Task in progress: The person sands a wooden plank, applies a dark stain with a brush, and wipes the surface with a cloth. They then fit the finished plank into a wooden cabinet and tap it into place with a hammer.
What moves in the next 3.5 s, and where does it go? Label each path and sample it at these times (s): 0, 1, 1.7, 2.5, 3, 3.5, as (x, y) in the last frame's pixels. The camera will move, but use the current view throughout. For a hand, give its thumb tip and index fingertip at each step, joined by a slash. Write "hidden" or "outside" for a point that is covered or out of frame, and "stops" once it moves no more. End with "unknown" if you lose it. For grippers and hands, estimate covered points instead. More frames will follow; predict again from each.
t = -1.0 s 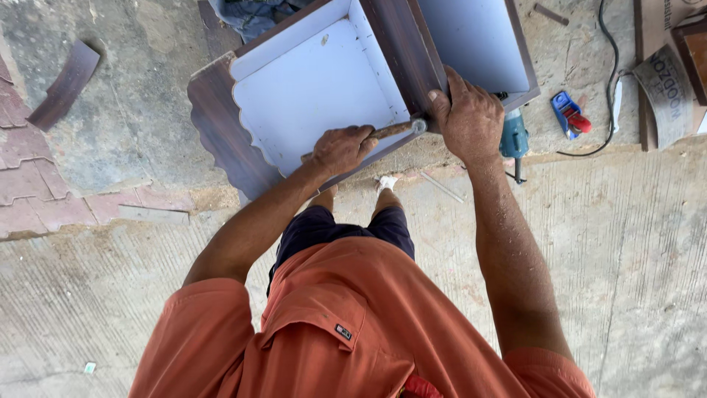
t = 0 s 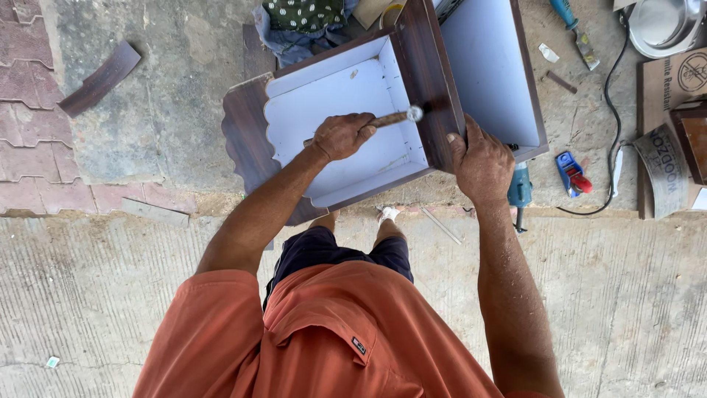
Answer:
wooden-handled hammer: (381, 122) (371, 50) (182, 122) (281, 244) (355, 222) (427, 175)
left hand: (375, 127)/(371, 122) (362, 66)/(355, 63) (200, 145)/(194, 138) (284, 259)/(278, 252) (348, 243)/(350, 221) (411, 195)/(422, 170)
right hand: (451, 136)/(470, 116) (453, 136)/(473, 119) (453, 134)/(482, 110) (460, 138)/(487, 113) (466, 172)/(501, 139) (439, 315)/(444, 299)

